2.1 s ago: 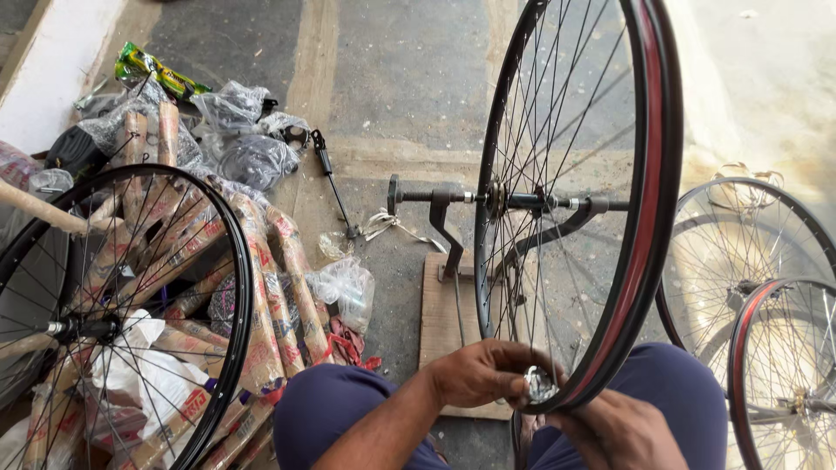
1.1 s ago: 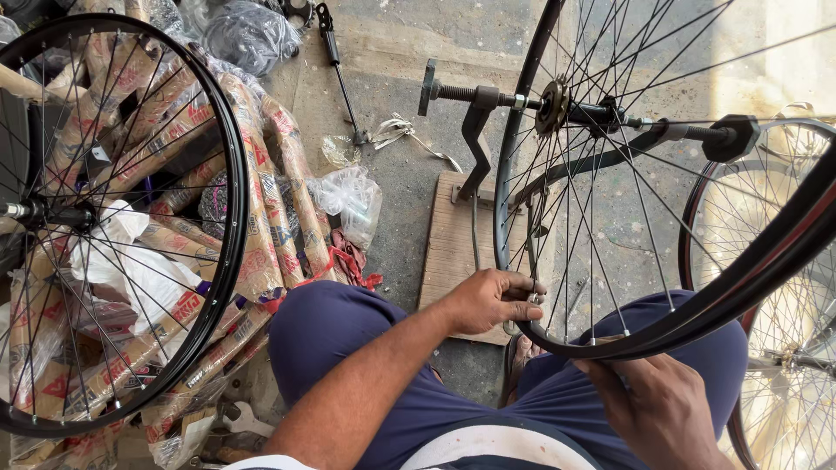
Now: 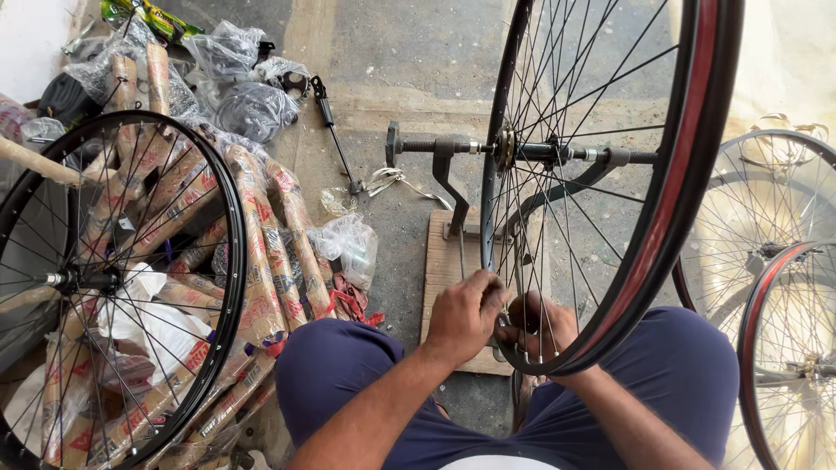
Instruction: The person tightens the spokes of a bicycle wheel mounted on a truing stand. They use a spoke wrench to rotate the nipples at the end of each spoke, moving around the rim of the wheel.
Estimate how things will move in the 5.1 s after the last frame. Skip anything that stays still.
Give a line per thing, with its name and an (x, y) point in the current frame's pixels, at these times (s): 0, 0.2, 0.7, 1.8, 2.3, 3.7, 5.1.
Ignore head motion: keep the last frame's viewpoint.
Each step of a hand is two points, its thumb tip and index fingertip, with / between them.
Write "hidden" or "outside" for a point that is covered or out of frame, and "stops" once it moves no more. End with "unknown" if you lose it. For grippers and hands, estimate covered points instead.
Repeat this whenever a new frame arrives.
black bicycle wheel with red rim tape and sprocket: (538, 153) (541, 151) (529, 156) (531, 156) (539, 153) (569, 142) (553, 149)
small round silver spoke wrench: (506, 317) (519, 310) (555, 291) hidden (547, 299) (542, 323) (539, 324)
left hand: (514, 287)/(499, 287) (572, 354)/(553, 322) (499, 388)/(497, 356) (515, 401)/(506, 371) (514, 335)/(513, 318) (558, 334)/(531, 318) (543, 342)/(544, 317)
right hand: (499, 328)/(509, 314) (517, 305)/(522, 286) (560, 291)/(559, 273) (538, 311)/(534, 309) (542, 293)/(543, 288) (555, 365)/(559, 348) (595, 380)/(594, 360)

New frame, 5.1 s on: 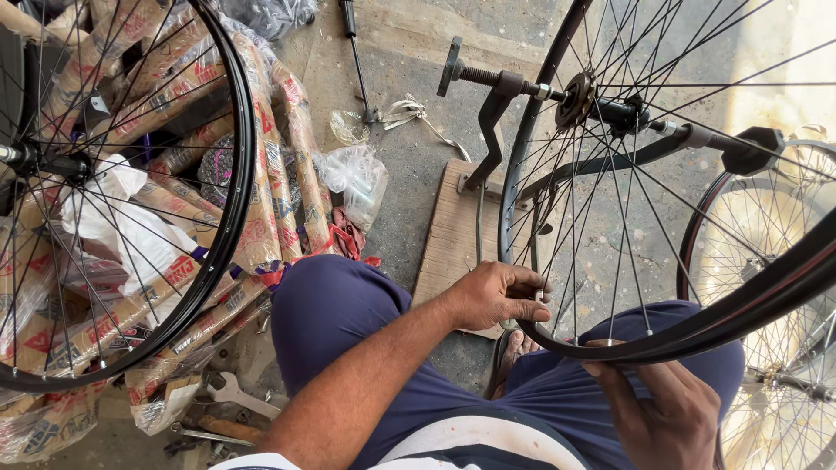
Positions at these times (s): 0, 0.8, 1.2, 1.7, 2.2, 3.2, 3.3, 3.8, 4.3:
small round silver spoke wrench: (541, 296) (541, 295) (586, 331) (548, 313) (545, 294) (537, 291) (537, 288) (550, 318) (520, 281)
left hand: (543, 315)/(546, 290) (561, 306)/(541, 283) (571, 322)/(601, 321) (547, 329)/(543, 304) (543, 270)/(534, 270) (556, 303)/(529, 282) (550, 292)/(531, 273) (551, 304)/(559, 299) (517, 282)/(521, 277)
right hand: (598, 362)/(603, 344) (581, 359)/(584, 339) (680, 354)/(688, 343) (563, 324)/(551, 295) (560, 302)/(558, 281) (541, 342)/(545, 319) (538, 338)/(542, 319) (562, 356)/(568, 342) (559, 356)/(566, 341)

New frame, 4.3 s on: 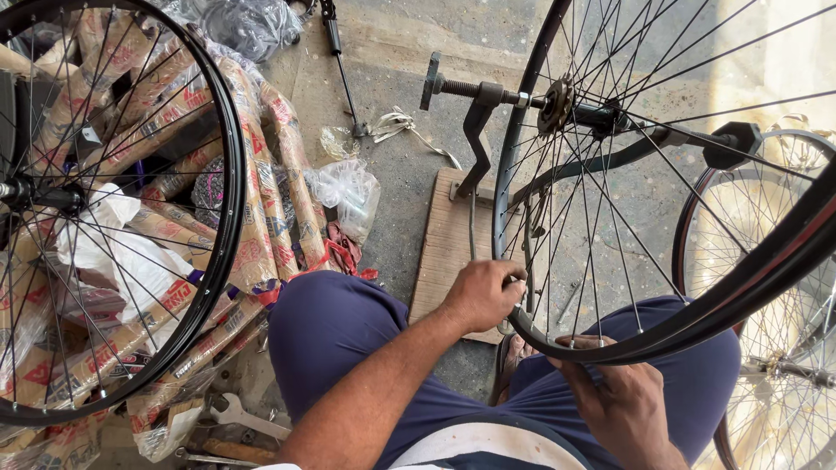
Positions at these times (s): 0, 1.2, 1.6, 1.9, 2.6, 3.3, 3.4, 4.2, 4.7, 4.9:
black bicycle wheel with red rim tape and sprocket: (593, 116) (595, 116) (579, 118) (594, 116) (558, 121) (560, 121) (559, 121) (580, 117) (606, 115) (610, 113)
small round silver spoke wrench: (517, 285) (534, 303) (513, 296) (526, 287) (549, 271) hidden hidden (533, 279) (532, 292) (536, 295)
left hand: (514, 286)/(518, 280) (560, 320)/(524, 305) (520, 277)/(507, 277) (582, 321)/(563, 296) (493, 359)/(497, 326) (498, 362)/(502, 329) (499, 364)/(502, 331) (537, 244)/(506, 205) (540, 263)/(531, 255) (546, 265)/(537, 262)
right hand: (559, 358)/(565, 342) (580, 360)/(584, 339) (516, 302)/(525, 284) (526, 285)/(520, 262) (558, 267)/(551, 251) (525, 282)/(527, 283) (516, 281)/(516, 286) (525, 278)/(527, 267) (533, 294)/(527, 281) (540, 293)/(530, 283)

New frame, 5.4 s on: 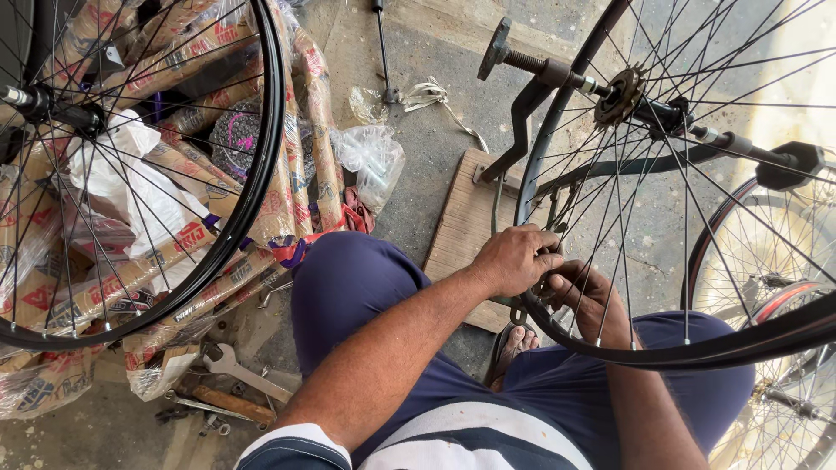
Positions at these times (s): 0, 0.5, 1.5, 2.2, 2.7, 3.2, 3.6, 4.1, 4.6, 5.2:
small round silver spoke wrench: (547, 287) (542, 285) (577, 316) (584, 315) (550, 306) (547, 290) (558, 292) (554, 288) (580, 312) (541, 287)
left hand: (560, 259)/(551, 254) (560, 260)/(550, 256) (587, 314)/(588, 316) (589, 325)/(593, 315) (551, 246)/(549, 241) (557, 270)/(550, 264) (562, 290)/(567, 284) (567, 300)/(552, 276) (595, 329)/(593, 323) (550, 303)/(542, 280)
right hand: (559, 281)/(550, 276) (551, 278)/(546, 277) (587, 355)/(591, 345) (589, 368)/(589, 352) (567, 313)/(564, 300) (553, 294)/(555, 275) (559, 304)/(556, 294) (557, 343)/(554, 329) (597, 360)/(598, 347) (589, 362)/(591, 349)

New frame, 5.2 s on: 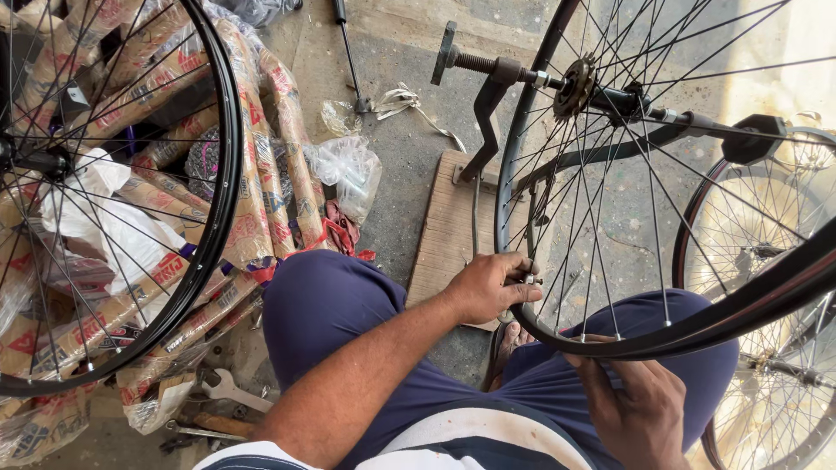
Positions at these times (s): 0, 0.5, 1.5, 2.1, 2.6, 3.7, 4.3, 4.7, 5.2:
black bicycle wheel with red rim tape and sprocket: (614, 102) (612, 100) (596, 102) (581, 102) (571, 104) (578, 103) (589, 102) (602, 98) (627, 96)
small round silver spoke wrench: (530, 281) (538, 298) (511, 280) (558, 255) hidden hidden hidden (533, 270) (544, 289)
left hand: (540, 297)/(532, 274) (540, 305)/(556, 295) (530, 260)/(507, 261) (500, 333)/(505, 307) (489, 343)/(496, 310) (500, 348)/(504, 317) (529, 364)/(523, 330) (527, 239)/(514, 231) (549, 256)/(544, 249)
right hand: (580, 353)/(580, 339) (600, 348)/(607, 336) (514, 294)/(529, 281) (564, 255)/(565, 235) (563, 244)/(552, 248) (518, 261)/(513, 272) (534, 265)/(531, 257) (530, 268)/(539, 256) (558, 294)/(548, 274)

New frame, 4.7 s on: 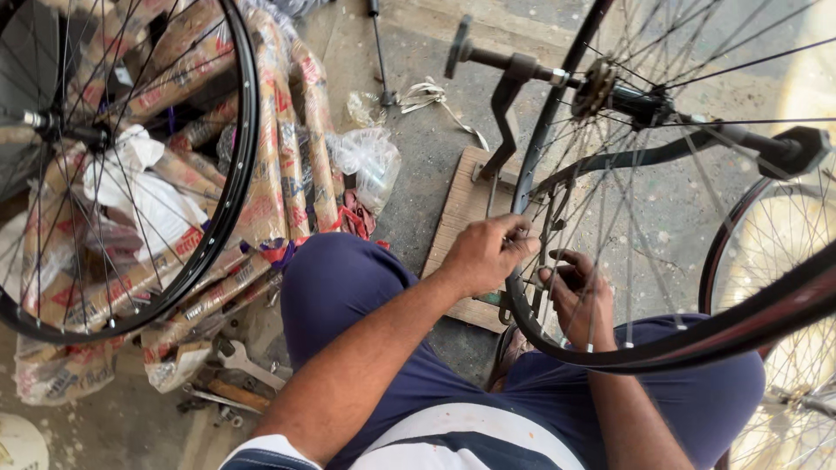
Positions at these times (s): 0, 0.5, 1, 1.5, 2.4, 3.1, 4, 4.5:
black bicycle wheel with red rim tape and sprocket: (634, 102) (660, 100) (664, 98) (664, 98) (646, 105) (639, 104) (647, 105) (646, 102)
small round silver spoke wrench: (549, 275) (556, 296) (559, 297) (563, 290) (560, 294) (552, 305) (538, 290) (555, 302)
left hand: (541, 243)/(530, 234) (564, 263)/(559, 255) (568, 265)/(567, 256) (579, 310)/(555, 287) (571, 303)/(560, 275) (557, 329)/(546, 298) (551, 269)/(553, 264) (574, 321)/(550, 300)
right hand: (545, 274)/(556, 262) (569, 302)/(562, 281) (569, 294)/(563, 281) (571, 323)/(585, 305) (550, 337)/(557, 331) (576, 314)/(565, 295) (535, 308)/(550, 286) (558, 343)/(566, 334)

